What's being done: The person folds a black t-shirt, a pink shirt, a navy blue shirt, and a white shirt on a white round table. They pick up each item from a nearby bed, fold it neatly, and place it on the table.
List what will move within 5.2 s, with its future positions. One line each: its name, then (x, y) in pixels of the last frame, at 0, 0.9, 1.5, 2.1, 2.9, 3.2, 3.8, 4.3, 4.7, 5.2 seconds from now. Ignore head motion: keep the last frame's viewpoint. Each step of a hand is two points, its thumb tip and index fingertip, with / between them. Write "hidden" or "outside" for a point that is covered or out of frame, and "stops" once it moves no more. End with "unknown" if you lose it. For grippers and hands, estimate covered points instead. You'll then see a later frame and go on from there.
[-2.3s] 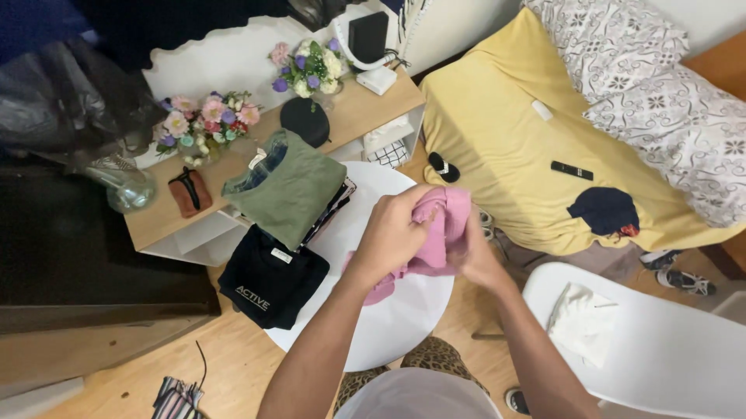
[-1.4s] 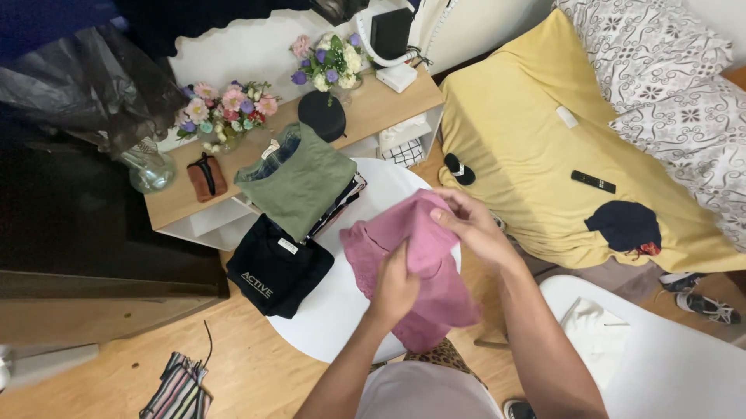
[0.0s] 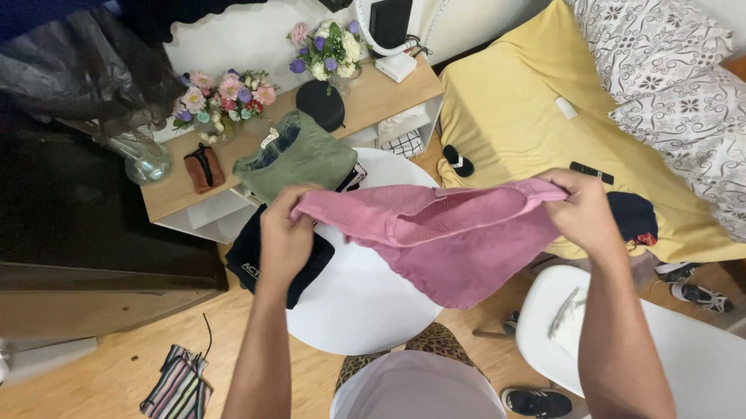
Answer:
pink buttoned shirt: (449, 236) (393, 267) (390, 259) (380, 258) (382, 267) (378, 259) (395, 242) (411, 246) (412, 249) (399, 251)
left hand: (310, 208)/(320, 190) (295, 188)/(302, 176) (356, 192)/(354, 185) (326, 293)/(318, 283) (320, 332)/(316, 330) (299, 310)/(299, 303) (313, 286)/(319, 274) (389, 319)/(387, 313) (358, 299)/(343, 288) (321, 284)/(318, 281)
right hand: (552, 197)/(537, 184) (481, 183)/(485, 189) (430, 236)/(421, 211) (389, 231)/(381, 212) (365, 209)/(360, 202) (385, 180)/(385, 177) (411, 141)/(409, 141) (455, 195)/(448, 184) (438, 243)/(434, 246) (420, 248)/(404, 227)

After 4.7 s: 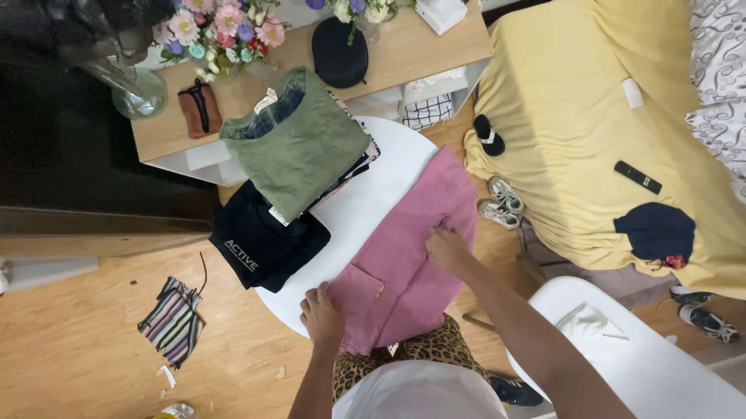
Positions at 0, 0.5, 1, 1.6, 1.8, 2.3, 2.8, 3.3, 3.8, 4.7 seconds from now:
pink buttoned shirt: (406, 254) (391, 257) (390, 249) (391, 250) (390, 251) (394, 248) (387, 244) (373, 244) stops
left hand: (337, 298)/(323, 282) (298, 279)/(296, 274) (395, 319)/(389, 314) (439, 323)/(455, 294) (444, 325)/(460, 285) (474, 295)/(452, 265) (399, 300)/(390, 275) (359, 324)/(345, 297) (348, 316)/(340, 302) (334, 325)/(330, 311)
right hand: (436, 252)/(431, 254) (415, 258)/(401, 231) (477, 217)/(489, 198) (487, 228)/(469, 236) (473, 248)/(460, 255) (477, 257)/(479, 239) (478, 228)/(479, 208) (459, 202)/(462, 203) (467, 203)/(461, 195) (482, 202)/(484, 200)

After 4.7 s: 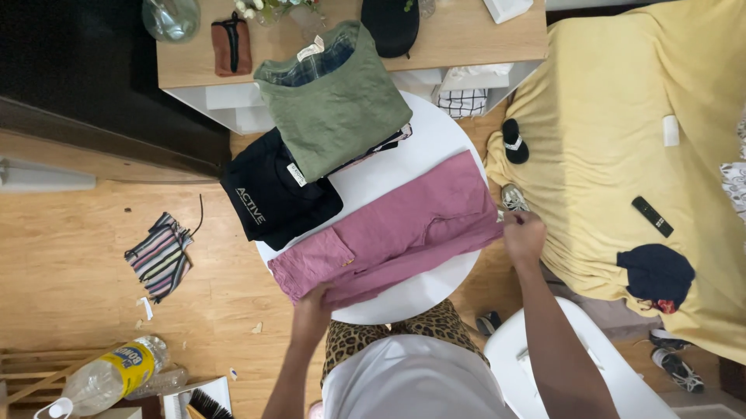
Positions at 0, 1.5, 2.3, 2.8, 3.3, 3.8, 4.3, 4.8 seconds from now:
pink buttoned shirt: (387, 235) (389, 233) (369, 249) (367, 272) (386, 258) (384, 256) (376, 256) (383, 252)
left hand: (332, 300)/(330, 285) (314, 308)/(290, 295) (289, 317)/(287, 295) (327, 328)/(322, 282) (324, 289)/(308, 268) (335, 272)/(335, 267) (379, 290)/(371, 253) (369, 248)/(340, 237)
right hand: (510, 213)/(512, 211) (504, 227)/(512, 216) (319, 315)/(318, 280) (311, 307)/(319, 271) (394, 258)/(397, 234) (379, 286)/(383, 252) (381, 267)/(396, 252) (404, 251)/(400, 229)

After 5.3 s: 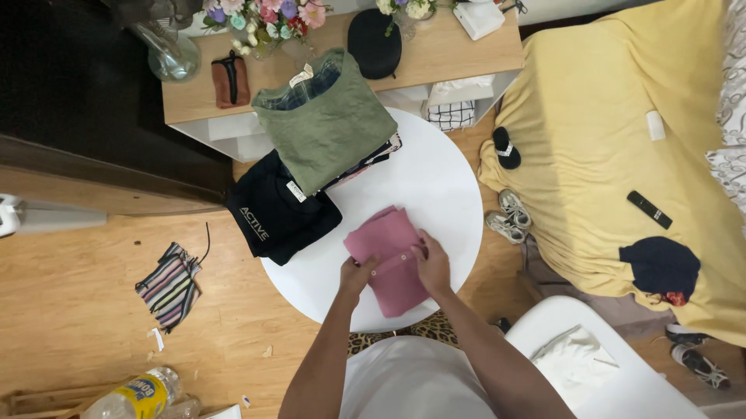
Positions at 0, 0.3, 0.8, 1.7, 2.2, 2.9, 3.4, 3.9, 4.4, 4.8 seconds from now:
pink buttoned shirt: (389, 258) (398, 260) (423, 245) (328, 266) (218, 213) (226, 196) (228, 200) (234, 198) (240, 208) (240, 208)
left hand: (378, 257)/(366, 257) (379, 246)/(377, 246) (409, 289)/(431, 273) (304, 273)/(314, 257) (203, 209)/(220, 203) (231, 225)/(212, 189) (248, 239)/(239, 201) (259, 233)/(249, 195) (316, 248)/(318, 231) (426, 282)/(432, 267)
right hand: (410, 248)/(419, 228) (429, 248)/(425, 245) (478, 215)/(445, 226) (356, 241)/(347, 227) (248, 199)/(245, 169) (233, 256)/(232, 217) (280, 231)/(274, 199) (288, 228)/(288, 196) (371, 229)/(371, 213) (498, 267)/(500, 253)

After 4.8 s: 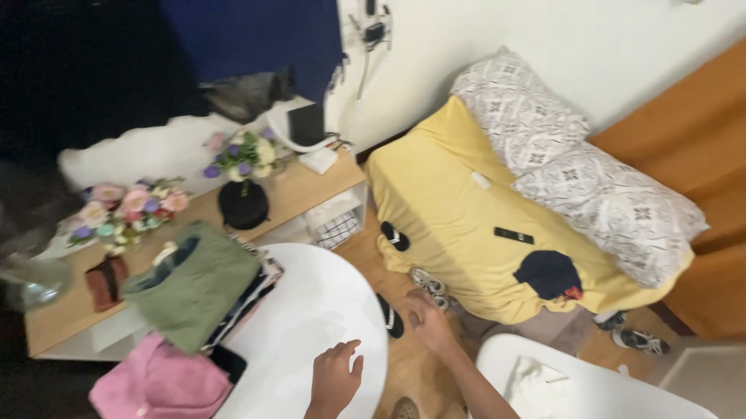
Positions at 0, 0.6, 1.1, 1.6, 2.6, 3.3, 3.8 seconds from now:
navy blue shirt: (549, 275) (549, 275) (549, 275) (549, 275) (552, 260) (551, 211) (529, 196)
left hand: (361, 357)/(360, 341) (476, 306)/(474, 290) (505, 262)/(507, 246) (545, 232)/(545, 223) (514, 239)/(514, 235) (555, 199)/(553, 178) (549, 169)/(544, 151)
right hand: (411, 311)/(406, 300) (533, 291)/(535, 275) (555, 270)/(563, 249) (580, 239)/(597, 223) (536, 266)/(534, 267) (577, 176)/(575, 172) (588, 137)/(584, 133)

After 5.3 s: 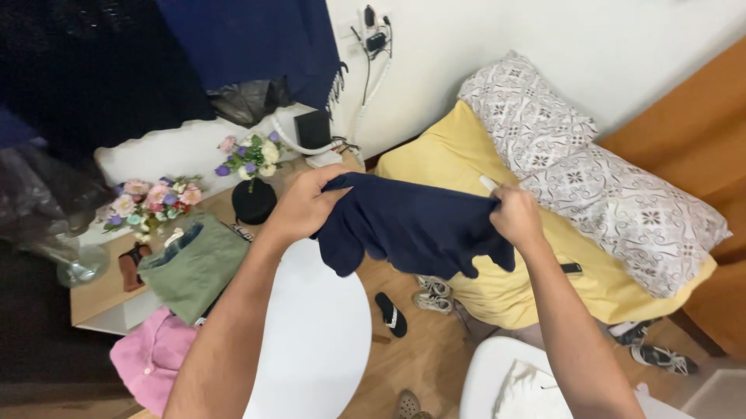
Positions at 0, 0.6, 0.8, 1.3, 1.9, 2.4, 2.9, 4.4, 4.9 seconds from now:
navy blue shirt: (414, 225) (307, 271) (236, 309) (252, 303) (286, 316) (260, 283) (277, 286) (265, 384) (268, 391)
left hand: (349, 190)/(358, 182) (243, 238)/(246, 232) (266, 266)/(273, 256) (271, 311)/(279, 269) (214, 266)/(220, 249) (155, 250)/(167, 216) (117, 231)/(134, 186) (105, 367)/(143, 334) (214, 280)/(218, 258)
right hand: (504, 207)/(494, 196) (435, 209)/(427, 205) (266, 299)/(261, 233) (295, 297)/(258, 266) (389, 242)/(379, 228) (437, 270)/(419, 242) (465, 229)/(458, 231) (455, 398)/(440, 380) (393, 314)/(396, 295)

